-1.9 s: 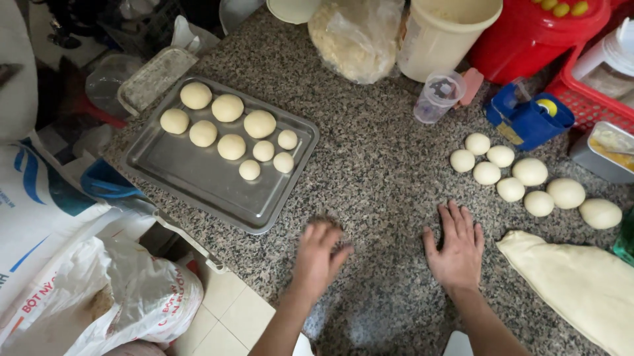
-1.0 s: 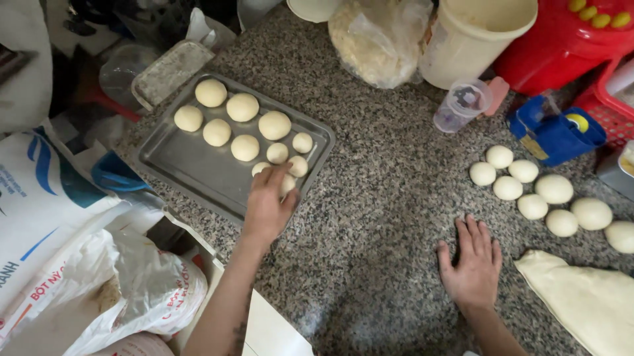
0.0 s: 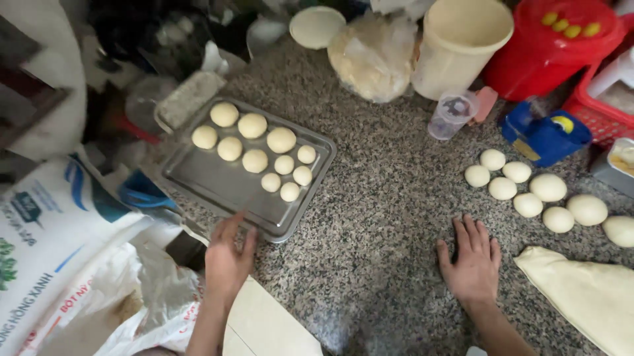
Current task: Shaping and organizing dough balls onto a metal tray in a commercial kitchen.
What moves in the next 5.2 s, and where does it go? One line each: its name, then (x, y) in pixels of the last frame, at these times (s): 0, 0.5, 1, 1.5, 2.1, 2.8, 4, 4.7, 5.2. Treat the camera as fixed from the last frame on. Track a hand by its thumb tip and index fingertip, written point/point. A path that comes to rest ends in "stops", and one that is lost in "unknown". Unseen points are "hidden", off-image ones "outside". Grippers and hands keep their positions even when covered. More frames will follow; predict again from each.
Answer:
pale blue dough scraper: hidden outside outside outside (420, 325) (426, 331) (512, 348) outside (379, 349)
rectangular dough piece: hidden hidden hidden hidden hidden hidden (470, 333) (454, 323) (383, 275)
left hand: (253, 234)/(243, 212) (336, 311)/(329, 283) (269, 344)/(267, 329) outside outside outside/(392, 311) outside/(484, 337) outside/(391, 352) (350, 329)/(331, 293)
right hand: (440, 244)/(460, 219) (486, 293)/(483, 277) (480, 275)/(468, 257) outside outside outside/(492, 331) outside/(484, 337) (459, 341)/(455, 313) (381, 292)/(383, 262)

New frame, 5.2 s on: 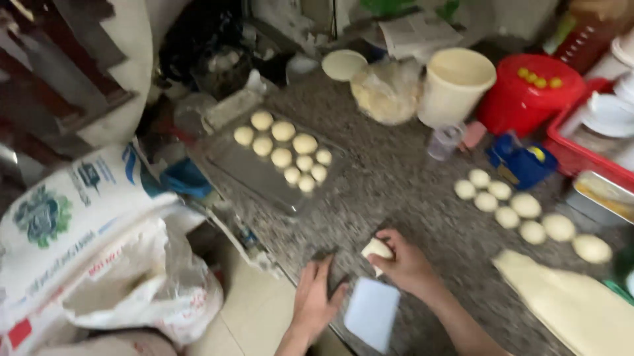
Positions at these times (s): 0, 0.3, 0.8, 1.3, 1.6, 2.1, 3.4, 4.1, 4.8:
metal tray of dough balls: (277, 161) (277, 161) (277, 161) (280, 162) (297, 185) (292, 213) (295, 202) stops
rectangular dough piece: (377, 252) (288, 171) (292, 236) stops
flat pink oblong piece: (473, 133) (473, 133) (473, 133) (473, 133) (473, 133) (473, 133) (470, 136) (505, 147) (274, 235)
left hand: (344, 288)/(332, 257) (228, 253)/(218, 234) (193, 219)/(187, 209) (223, 147)/(218, 140) (229, 192)/(224, 204) (221, 247)/(213, 233) (407, 185)/(408, 182) (372, 219)/(372, 208) (268, 244)/(266, 228)
right hand: (374, 260)/(378, 238) (267, 171)/(278, 154) (277, 154)/(290, 151) (323, 173)/(317, 182) (337, 171)/(341, 176) (365, 201)/(363, 206) (461, 139)/(468, 154) (500, 146)/(512, 157) (277, 236)/(273, 243)

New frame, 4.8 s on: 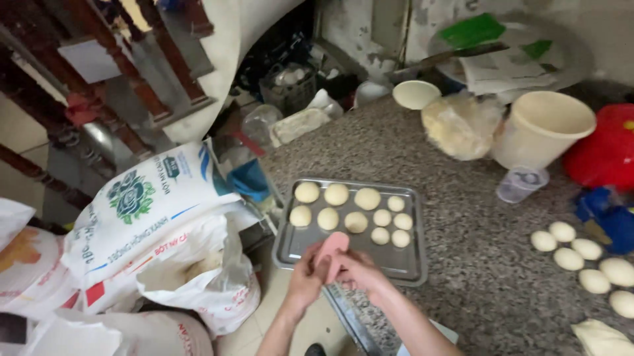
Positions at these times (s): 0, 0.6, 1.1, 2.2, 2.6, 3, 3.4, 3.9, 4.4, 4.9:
metal tray of dough balls: (352, 232) (357, 233) (363, 238) outside outside hidden hidden hidden hidden hidden
flat pink oblong piece: (332, 254) (310, 239) (308, 244) outside hidden hidden hidden hidden hidden hidden
left hand: (326, 262)/(325, 246) (301, 240)/(300, 227) (281, 225)/(287, 229) outside unknown
right hand: (337, 256)/(331, 262) (400, 233)/(404, 236) (428, 237)/(423, 247) outside outside unknown

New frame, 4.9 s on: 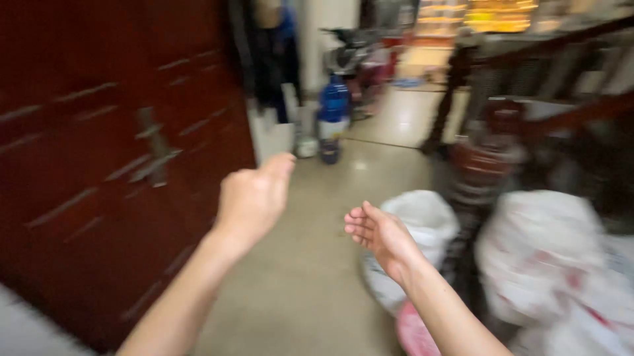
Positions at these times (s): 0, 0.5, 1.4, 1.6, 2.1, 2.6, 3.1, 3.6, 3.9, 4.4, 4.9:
left hand: (288, 168)/(287, 169) outside unknown
right hand: (365, 202)/(355, 214) outside unknown

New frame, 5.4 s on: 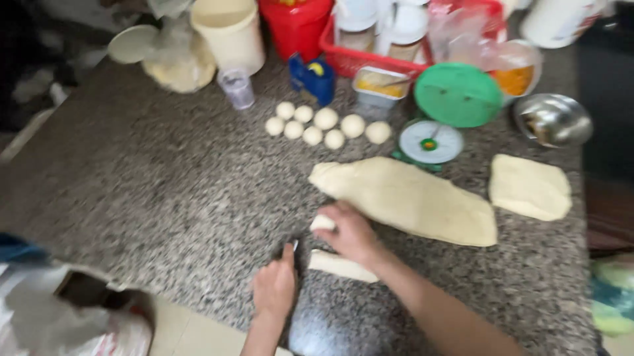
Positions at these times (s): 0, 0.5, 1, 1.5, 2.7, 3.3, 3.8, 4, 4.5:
pale blue dough scraper: (294, 246) (308, 219) (305, 219) (297, 254) (236, 283) (242, 271) (316, 253) (317, 249) (344, 259)
small dough chunk: (323, 223) (467, 109) (466, 111) (426, 122) (282, 269) (224, 199) stops
left hand: (285, 266)/(284, 250) (298, 236)/(296, 219) (295, 237)/(294, 226) (284, 267)/(287, 263) (223, 301)/(227, 297) (242, 290)/(229, 276) (307, 268)/(304, 256) (313, 275)/(310, 255) (332, 278)/(331, 258)
right hand: (319, 234)/(320, 215) (463, 119)/(477, 84) (466, 110)/(489, 87) (415, 129)/(430, 111) (275, 274)/(270, 263) (274, 215)/(278, 199) (343, 276)/(343, 255) (344, 272)/(342, 258) (349, 273)/(342, 257)

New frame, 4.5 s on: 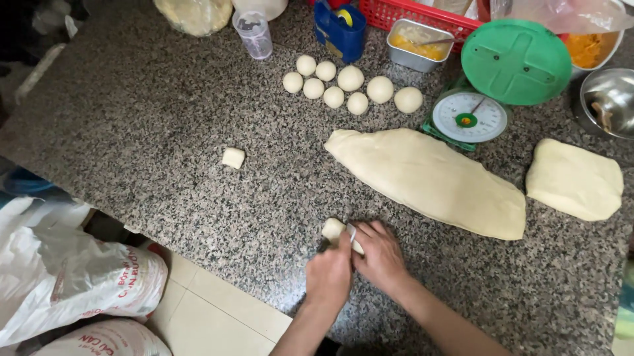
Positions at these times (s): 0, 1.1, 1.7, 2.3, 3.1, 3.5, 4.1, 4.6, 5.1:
pale blue dough scraper: (351, 234) (326, 212) (323, 210) (318, 223) (270, 245) (284, 220) (312, 223) (315, 220) (292, 213)
narrow dough strip: (357, 243) (364, 247) (364, 247) (364, 247) (355, 243) (311, 225) (321, 229) stops
small dough chunk: (333, 229) (494, 80) (501, 87) (432, 36) (241, 136) stops
small dough chunk: hidden hidden hidden hidden hidden hidden (295, 216) (295, 216) (338, 178)
left hand: (336, 252)/(338, 232) (311, 229)/(314, 213) (305, 229)/(312, 212) (307, 242)/(308, 224) (257, 264)/(260, 252) (272, 238)/(274, 222) (302, 245)/(298, 225) (303, 242)/(305, 214) (282, 235)/(280, 220)
right hand: (355, 248)/(350, 231) (491, 92)/(517, 54) (526, 83)/(554, 60) (419, 44)/(441, 5) (351, 258)/(356, 232) (308, 239)/(310, 210) (321, 236)/(318, 226) (321, 237)/(317, 224) (331, 191)/(340, 164)

